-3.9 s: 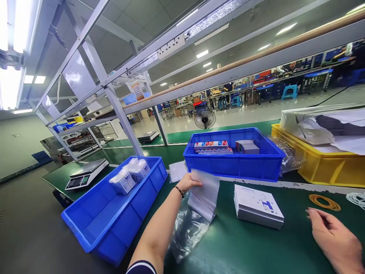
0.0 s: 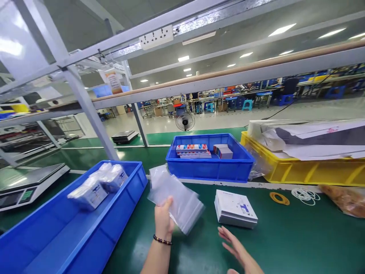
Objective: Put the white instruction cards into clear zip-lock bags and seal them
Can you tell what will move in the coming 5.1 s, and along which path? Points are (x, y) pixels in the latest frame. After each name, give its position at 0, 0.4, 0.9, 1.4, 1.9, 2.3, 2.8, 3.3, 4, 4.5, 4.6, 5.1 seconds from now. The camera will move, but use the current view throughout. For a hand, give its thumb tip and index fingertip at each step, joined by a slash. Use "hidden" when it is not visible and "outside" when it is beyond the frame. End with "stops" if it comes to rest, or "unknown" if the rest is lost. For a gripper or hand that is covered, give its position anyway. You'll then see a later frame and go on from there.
stack of clear zip-lock bags: (177, 201) (189, 224) (193, 230) (204, 234) (209, 247) (207, 241) (198, 232) (180, 209) stops
clear zip-lock bag: hidden hidden hidden hidden hidden hidden hidden hidden hidden (224, 246) (225, 247) (229, 251)
left hand: (172, 196)/(170, 194) (182, 217)/(180, 213) (185, 223)/(187, 221) (182, 236)/(178, 226) (198, 252)/(193, 230) (192, 241)/(192, 243) (187, 229)/(185, 231) (165, 195)/(166, 199) (178, 210)/(176, 214) (219, 245)/(220, 255) (226, 242)/(224, 251) (230, 223)/(227, 237)
right hand: (231, 268)/(221, 228) (217, 230)/(199, 215) (204, 233)/(199, 224) (214, 239)/(213, 234) (217, 254)/(213, 231) (216, 247)/(217, 249) (208, 232)/(207, 223) (196, 214)/(196, 201) (225, 234)/(222, 241) (224, 236)/(220, 239) (229, 236)/(221, 237) (232, 239)/(224, 242)

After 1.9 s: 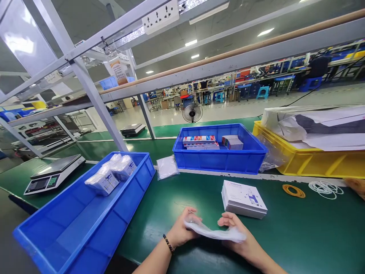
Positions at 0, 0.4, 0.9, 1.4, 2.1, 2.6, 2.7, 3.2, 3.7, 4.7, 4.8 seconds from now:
stack of clear zip-lock bags: (214, 232) (213, 227) (204, 219) (187, 197) stops
clear zip-lock bag: hidden hidden hidden hidden hidden (230, 233) (231, 234) (235, 238) (234, 243) (227, 241) (230, 247)
left hand: (204, 236)/(199, 217) (198, 226)/(198, 228) (193, 216)/(191, 217) (172, 184)/(173, 188) (184, 198)/(183, 202) (225, 231)/(225, 240) (232, 230)/(230, 237) (237, 212)/(233, 225) (241, 221)/(233, 234) (230, 219)/(228, 227) (233, 220)/(233, 224)
right hand: (223, 239)/(219, 218) (221, 233)/(223, 235) (214, 219)/(213, 211) (202, 203)/(203, 190) (232, 222)/(228, 228) (230, 224)/(226, 226) (235, 224)/(227, 225) (238, 227)/(230, 229) (240, 231)/(245, 238) (242, 229)/(236, 232) (243, 226)/(238, 233)

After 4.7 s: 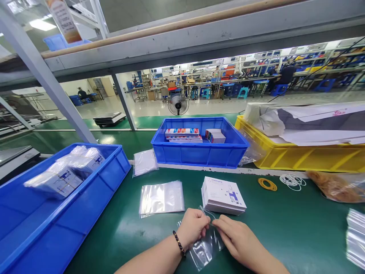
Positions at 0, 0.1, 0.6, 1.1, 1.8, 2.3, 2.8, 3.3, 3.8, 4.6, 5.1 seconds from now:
clear zip-lock bag: (204, 244) (206, 251) (225, 250) (233, 261) (230, 267) (227, 270) (226, 270) (226, 273) (228, 268) (230, 266) (229, 269)
white instruction card: hidden hidden (222, 191) (230, 189) (231, 231) outside outside outside outside stops
left hand: (208, 219)/(206, 228) (212, 220)/(211, 225) (216, 234)/(218, 241) (227, 244)/(221, 244) (222, 238)/(224, 244) (225, 235)/(220, 225) (224, 231)/(214, 233) (225, 234)/(216, 236) (220, 229)/(213, 231) (218, 224)/(210, 227) (221, 229)/(214, 231)
right hand: (220, 229)/(213, 232) (221, 226)/(216, 233) (238, 213)/(231, 208) (250, 195)/(248, 192) (238, 211)/(235, 211) (233, 246)/(229, 249) (230, 244)/(236, 246) (238, 255)/(244, 256) (226, 234)/(236, 239) (225, 231)/(236, 240) (221, 231)/(232, 242)

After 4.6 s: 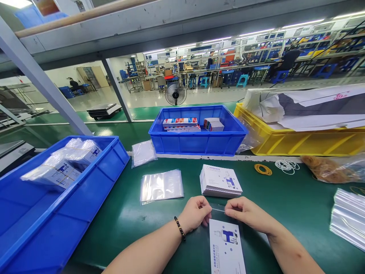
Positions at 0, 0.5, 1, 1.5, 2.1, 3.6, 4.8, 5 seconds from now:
clear zip-lock bag: (226, 242) (225, 244) (225, 243) (219, 235) (209, 216) (195, 203) (195, 203) hidden
white instruction card: (226, 247) (226, 249) (225, 248) (221, 242) (215, 227) hidden hidden hidden
left hand: (216, 206)/(208, 210) (218, 211)/(211, 213) (215, 216)/(214, 218) (210, 208)/(211, 215) (163, 190)/(163, 192) (214, 216)/(214, 223) (219, 212)/(210, 225) (217, 213)/(209, 227)
right hand: (222, 212)/(232, 220) (219, 213)/(229, 222) (215, 212)/(225, 224) (215, 211)/(222, 218) (211, 211)/(218, 219) unknown

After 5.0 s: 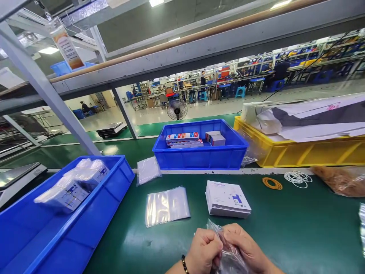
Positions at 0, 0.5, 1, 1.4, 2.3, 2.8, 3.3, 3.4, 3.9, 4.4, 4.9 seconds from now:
clear zip-lock bag: (227, 255) (219, 244) (238, 252) (237, 258) (237, 270) (234, 269) (234, 269) (233, 268) (232, 269) (229, 263) (229, 262)
white instruction card: hidden hidden hidden (225, 193) (236, 228) outside outside (234, 273) outside (231, 268) (231, 269)
left hand: (226, 236)/(219, 253) (215, 220)/(209, 238) (218, 239)/(211, 244) (222, 245)/(217, 248) (225, 244)/(225, 247) (228, 237)/(223, 238) (222, 230)/(216, 234) (221, 230)/(216, 234) (226, 235)/(223, 240) (189, 218)/(184, 194) (189, 211)/(194, 213)
right hand: (222, 230)/(231, 248) (219, 243)/(214, 238) (233, 252)/(246, 255) (240, 205)/(235, 196) (244, 211)/(239, 208) (235, 250)/(247, 261) (228, 235)/(233, 238) (225, 231)/(236, 238) (222, 230)/(231, 245) (230, 226)/(231, 232) (223, 229)/(225, 238)

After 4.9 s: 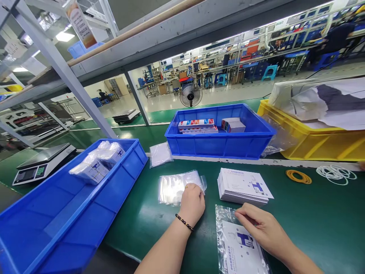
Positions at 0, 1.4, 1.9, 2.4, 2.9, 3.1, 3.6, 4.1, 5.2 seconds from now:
clear zip-lock bag: (240, 244) (242, 261) (242, 261) (242, 261) (242, 261) (242, 261) hidden hidden hidden
white instruction card: (242, 249) (243, 257) (243, 257) (243, 257) (243, 257) (243, 257) (243, 257) (243, 257) hidden
clear zip-lock bag: (187, 184) (211, 212) (221, 217) (234, 230) (227, 233) (232, 239) (241, 246) (243, 251) (242, 251)
white instruction card: hidden hidden hidden hidden hidden hidden (244, 183) (260, 182) (245, 258)
left hand: (199, 194)/(204, 197) (227, 218)/(223, 226) (229, 215)/(227, 228) (241, 233)/(227, 240) (224, 211)/(220, 222) (222, 205)/(221, 214) (226, 223)/(222, 225) (236, 232)/(236, 237) (235, 217)/(228, 220)
right hand: (234, 214)/(236, 222) (231, 216)/(240, 232) (228, 216)/(240, 229) (236, 235)/(252, 251) (228, 228)/(228, 219) (234, 218)/(229, 224) (257, 204)/(259, 207) (276, 187)/(278, 184) (242, 224)/(236, 214)

